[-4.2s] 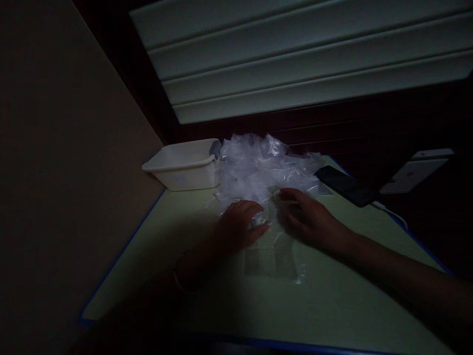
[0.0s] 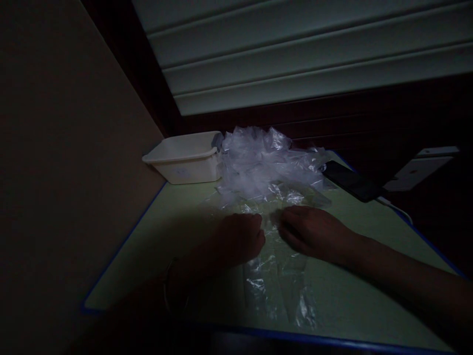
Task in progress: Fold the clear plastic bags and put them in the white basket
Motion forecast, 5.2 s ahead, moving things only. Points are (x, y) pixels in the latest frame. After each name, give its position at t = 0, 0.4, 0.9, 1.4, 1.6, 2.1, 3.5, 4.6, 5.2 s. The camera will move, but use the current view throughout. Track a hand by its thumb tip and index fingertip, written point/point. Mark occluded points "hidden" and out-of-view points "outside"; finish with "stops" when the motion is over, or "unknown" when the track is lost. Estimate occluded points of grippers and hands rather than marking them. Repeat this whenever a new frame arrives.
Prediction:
clear plastic bag: (273, 264) (271, 254) (255, 245) (267, 253) (270, 256) (269, 256) (270, 260) (272, 262) (275, 262)
left hand: (261, 231)/(255, 233) (246, 222)/(241, 231) (214, 223)/(209, 225) (284, 292)/(281, 243) (290, 299)/(282, 247) (291, 305)/(280, 249) (258, 282)/(258, 229) (272, 274)/(267, 218) (290, 267)/(281, 217)
right hand: (283, 227)/(286, 230) (292, 206)/(293, 213) (297, 208)/(301, 216) (307, 211)/(314, 214) (293, 216)/(292, 205) (275, 252)/(264, 214) (287, 278)/(267, 221) (289, 276)/(272, 217) (317, 204)/(299, 195)

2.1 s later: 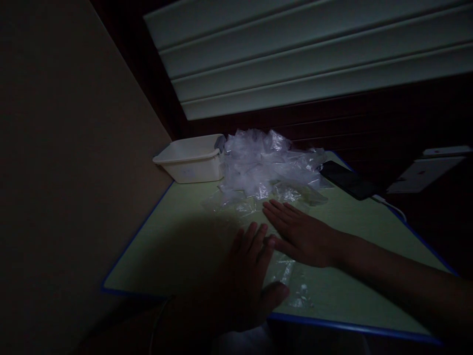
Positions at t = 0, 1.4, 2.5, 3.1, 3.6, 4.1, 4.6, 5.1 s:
clear plastic bag: (266, 249) (267, 253) (268, 254) (271, 255) (273, 255) stops
left hand: (284, 292)/(276, 243) (255, 272)/(257, 225) (268, 265)/(266, 214) (285, 260)/(279, 214) (285, 258)/(278, 214) (286, 259)/(278, 210) (286, 255)/(274, 207) (274, 237)/(278, 216)
right hand: (272, 245)/(263, 211) (281, 269)/(265, 218) (283, 267)/(270, 214) (312, 202)/(296, 194) (312, 208)/(326, 220) (298, 212)/(307, 221) (293, 220)/(304, 233) (297, 203)/(301, 213)

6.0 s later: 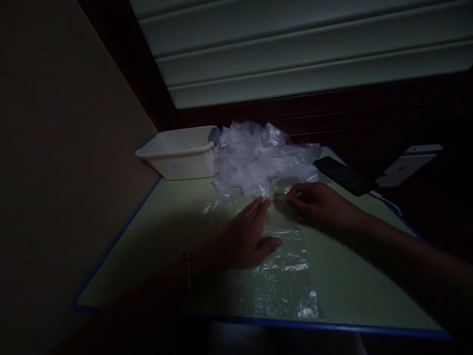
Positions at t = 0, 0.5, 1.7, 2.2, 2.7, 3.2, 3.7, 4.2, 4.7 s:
clear plastic bag: (274, 256) (275, 258) (275, 261) (276, 261) (261, 261) (270, 251) (266, 250) stops
left hand: (280, 245)/(273, 204) (288, 262)/(271, 202) (292, 265)/(282, 218) (294, 266)/(282, 214) (274, 241)/(262, 229) (288, 275)/(277, 234) (264, 253)/(258, 233) (270, 251)/(265, 221) (273, 247)/(267, 218)
right hand: (286, 199)/(289, 207) (296, 230)/(295, 234) (275, 190)/(270, 190) (268, 186)/(270, 191) (274, 192)/(277, 198) (279, 187)/(280, 193) (282, 226)/(277, 222) (273, 205)/(269, 191) (267, 193)/(264, 188)

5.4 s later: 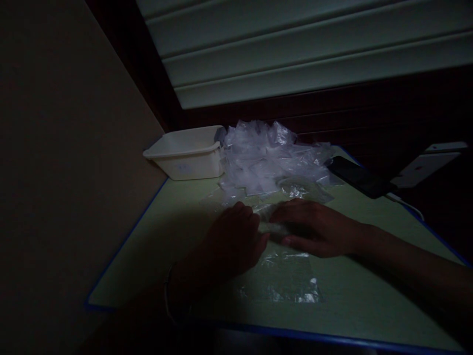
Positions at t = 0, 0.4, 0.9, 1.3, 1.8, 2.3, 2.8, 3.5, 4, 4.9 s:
left hand: (265, 236)/(256, 233) (238, 208)/(237, 213) (250, 204)/(248, 205) (247, 200)/(248, 202) (257, 206)/(245, 181) (250, 205)/(253, 195) (249, 207)/(253, 208) (241, 212)/(255, 204) (255, 220)/(265, 211) (246, 213)/(254, 208)
right hand: (285, 242)/(269, 224) (288, 236)/(275, 233) (290, 240)/(280, 240) (290, 240)/(279, 238) (291, 239)/(279, 236) (290, 238)/(275, 228) (291, 237)/(275, 226) (291, 238)/(274, 227) (293, 219)/(281, 212) (283, 228)/(276, 227)

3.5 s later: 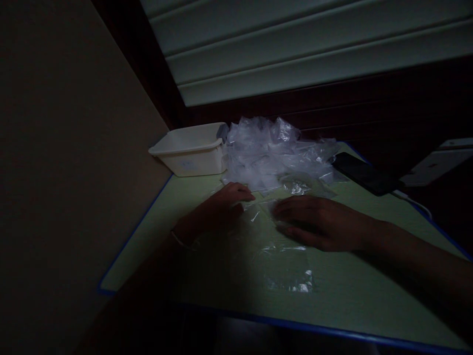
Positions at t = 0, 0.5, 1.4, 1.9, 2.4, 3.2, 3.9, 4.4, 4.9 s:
left hand: (242, 208)/(256, 200) (256, 215)/(266, 207) (247, 208)/(255, 204) (250, 209)/(253, 203) (244, 208)/(247, 207) (256, 226)/(257, 220) (255, 219)/(254, 222) (242, 198)/(242, 203) (255, 208)/(255, 213)
right hand: (290, 233)/(275, 223) (293, 214)/(282, 208) (283, 224)/(277, 223) (284, 231)/(269, 226) (285, 243)/(265, 226) (286, 245)/(263, 226) (285, 248)/(266, 231) (284, 250)/(265, 230) (283, 254)/(263, 228)

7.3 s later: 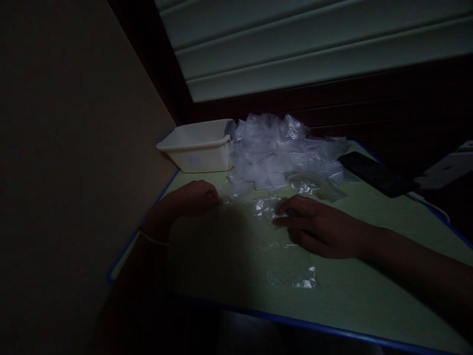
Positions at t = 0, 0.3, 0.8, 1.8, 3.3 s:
left hand: (223, 201)/(215, 207) (226, 209)/(214, 212) (239, 196)/(229, 206) (254, 209)/(248, 200) (263, 192)/(255, 180)

